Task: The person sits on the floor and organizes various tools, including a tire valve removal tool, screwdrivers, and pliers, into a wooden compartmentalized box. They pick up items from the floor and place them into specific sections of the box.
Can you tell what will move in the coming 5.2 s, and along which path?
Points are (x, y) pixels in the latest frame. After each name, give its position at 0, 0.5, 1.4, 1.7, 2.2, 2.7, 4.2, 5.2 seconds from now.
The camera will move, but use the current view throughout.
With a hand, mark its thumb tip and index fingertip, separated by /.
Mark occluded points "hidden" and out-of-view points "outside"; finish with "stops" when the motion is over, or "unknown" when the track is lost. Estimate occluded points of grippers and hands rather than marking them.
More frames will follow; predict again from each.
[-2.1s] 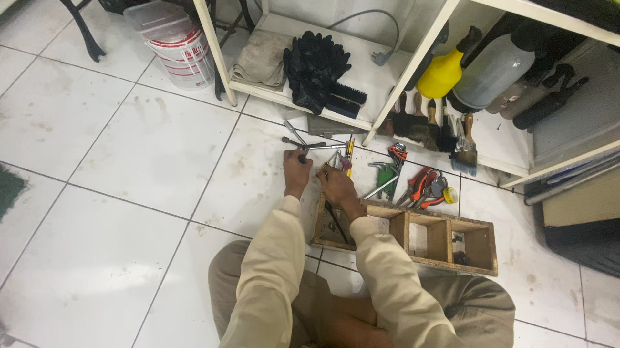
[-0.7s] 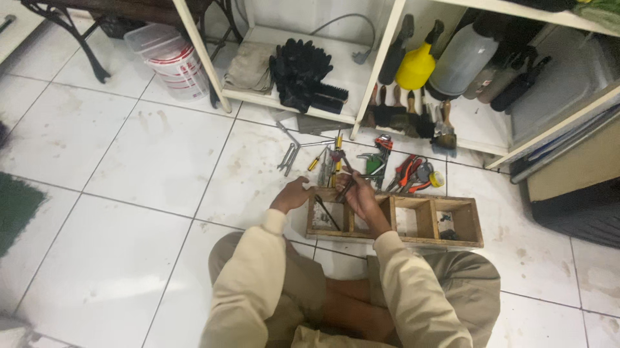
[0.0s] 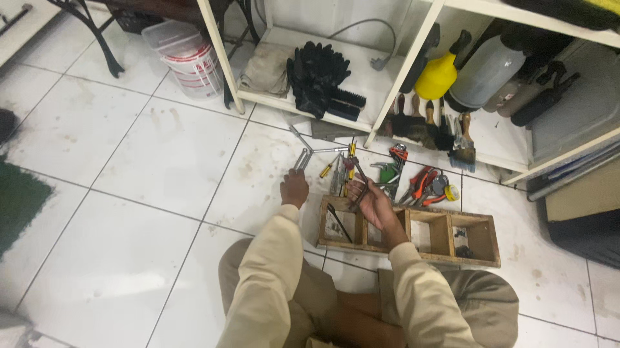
dark Y-shaped socket wrench: (364, 183) (364, 182) (366, 186) (366, 187) (355, 193) (350, 202) (341, 214) (335, 209)
silver Y-shaped socket wrench: (312, 151) (311, 150) (309, 141) (309, 144) (308, 145) (300, 151) (299, 157) (285, 150)
left hand: (305, 181)/(299, 175) (307, 171)/(298, 169) (301, 157)/(300, 167) (302, 157)/(301, 169) (302, 160)/(302, 169) (296, 172)/(295, 171) (293, 170)/(298, 178) (283, 169)/(282, 172)
right hand: (369, 180)/(357, 173) (369, 182)/(357, 174) (371, 183)/(357, 175) (370, 183)/(358, 176) (354, 196)/(348, 193) (350, 200)/(339, 194) (368, 204)/(365, 196) (351, 213)/(354, 199)

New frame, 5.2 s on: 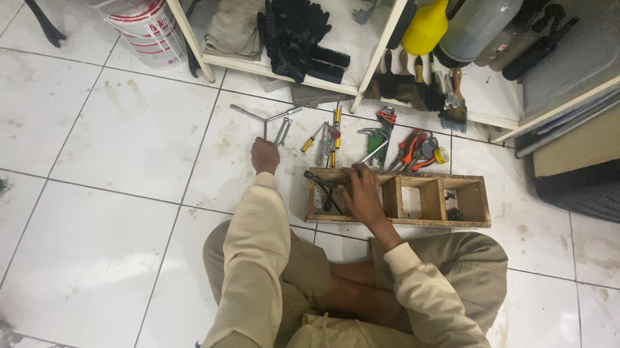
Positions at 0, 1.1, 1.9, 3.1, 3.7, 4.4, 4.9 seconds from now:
small silver spanner: (286, 133) (288, 132) (303, 132) hidden hidden hidden hidden
left hand: (265, 142)/(264, 145) (287, 141)/(283, 135) (295, 132)/(296, 121) (313, 174)/(316, 167) stops
right hand: (341, 185)/(343, 169) (303, 140)/(304, 137) (318, 131)/(311, 122) (322, 173)/(320, 173) (334, 186)/(328, 183) (332, 202)/(326, 200) (332, 201)/(328, 198)

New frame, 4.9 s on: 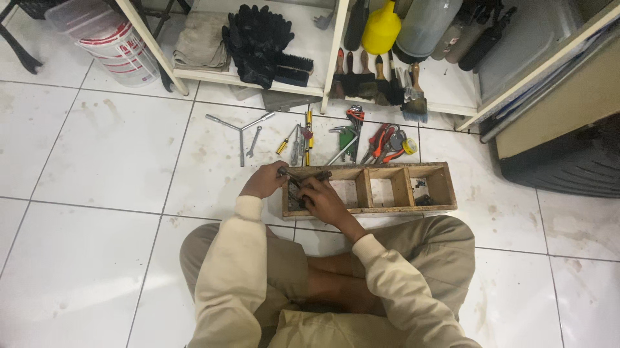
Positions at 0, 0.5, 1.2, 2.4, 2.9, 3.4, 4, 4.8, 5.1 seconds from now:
black bristle brush: (294, 69) (294, 69) (289, 66) (306, 61) (310, 63) stops
left hand: (285, 175)/(287, 167) (287, 136)/(283, 127) (283, 94)/(279, 72) (296, 100)/(290, 78) (299, 99)/(291, 77) (270, 110)/(271, 108) (256, 149)/(254, 146) (266, 158)/(259, 150) (258, 155)/(252, 151)
right hand: (306, 199)/(301, 197) (301, 125)/(293, 121) (288, 98)/(283, 76) (298, 75)/(297, 63) (298, 78)/(300, 64) (300, 107)/(297, 78) (300, 148)/(301, 133) (303, 145)/(301, 135) (303, 147)/(302, 138)

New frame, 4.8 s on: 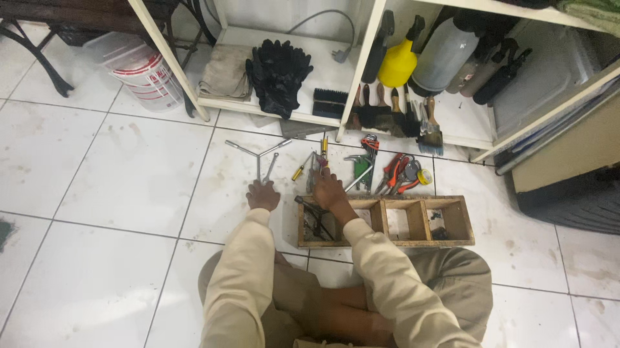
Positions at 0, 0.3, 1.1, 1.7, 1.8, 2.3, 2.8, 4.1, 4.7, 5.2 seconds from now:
green hex key holder set: (361, 168) (361, 168) (361, 168) (361, 168) (361, 168) (361, 168) (361, 168) (362, 170) (363, 164) (313, 169)
long silver L-shaped wrench: (358, 178) (358, 178) (358, 178) (348, 186) (348, 186) (347, 185) (355, 189) (355, 189) (355, 189) hidden
left hand: (277, 193)/(270, 183) (268, 189)/(263, 184) (266, 183)/(261, 181) (264, 177)/(261, 175) (264, 177)/(262, 176) (266, 176)/(264, 176) (266, 178)/(265, 178) (273, 178)/(274, 176) (287, 163)/(289, 157) (316, 168)/(313, 173)
right hand: (317, 185)/(314, 174) (316, 186)/(315, 175) (321, 179)/(323, 170) (363, 165)/(372, 161) (362, 165)/(372, 162) (362, 165)/(365, 158) (348, 168)/(367, 151) (349, 162)/(352, 155) (367, 149)/(365, 145) (314, 149)/(309, 151)

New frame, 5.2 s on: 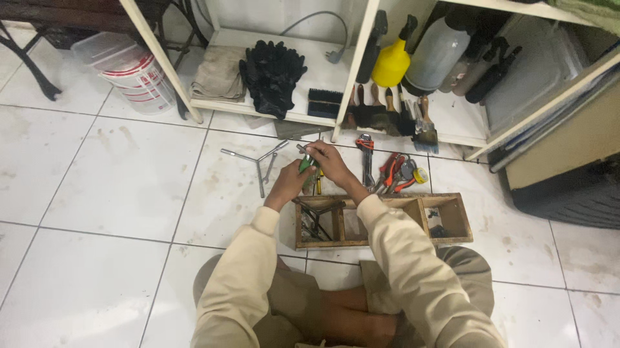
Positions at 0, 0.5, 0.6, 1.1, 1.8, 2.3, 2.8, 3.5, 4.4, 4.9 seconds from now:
green hex key holder set: (306, 163) (308, 165) (309, 166) (314, 176) (339, 196) (349, 206) (363, 193) (364, 192) (367, 195) (364, 202)
silver hex key: hidden hidden hidden (333, 164) (366, 206) (382, 214) (383, 186) (377, 189) (380, 185) (387, 196)
left hand: (309, 165)/(306, 169) (313, 166)/(307, 168) (313, 165)/(312, 171) (315, 177)/(311, 179) (346, 201)/(348, 191) (355, 221)/(346, 209) (373, 204)/(363, 191) (372, 202)/(367, 193) (378, 196)/(370, 194) (380, 213)/(368, 201)
right hand: (307, 146)/(302, 148) (309, 147)/(307, 149) (312, 148)/(309, 149) (343, 140)/(337, 141) (361, 183)/(365, 188) (377, 196)/(376, 192) (378, 182)/(376, 176) (368, 187)/(367, 181) (378, 186)/(378, 177) (401, 173)/(397, 165)

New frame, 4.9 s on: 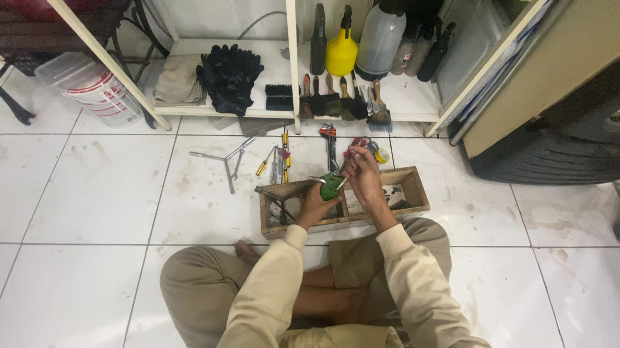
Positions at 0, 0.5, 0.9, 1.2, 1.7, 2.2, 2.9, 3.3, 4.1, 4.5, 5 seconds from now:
silver hex key: (344, 178) (336, 171) (332, 171) (330, 174) (337, 170) (338, 173) (338, 179) (337, 177) (328, 176) (314, 169) (322, 176)
left hand: (342, 196)/(332, 186) (339, 194)/(330, 183) (341, 195)/(329, 185) (337, 200)/(327, 188) (337, 196)/(328, 192) (339, 199)/(328, 194) (341, 204)/(334, 199) (343, 200)/(333, 197) (338, 200)/(323, 184) (330, 191)/(322, 184) (335, 199)/(326, 190)
right hand: (354, 154)/(350, 147) (342, 160)/(332, 152) (336, 164)/(323, 158) (330, 170)/(319, 166) (337, 167)/(335, 158) (338, 171)/(334, 165) (340, 179)/(338, 173) (337, 177)/(336, 170) (327, 176)/(325, 171) (325, 180)/(317, 169) (324, 176)/(325, 174)

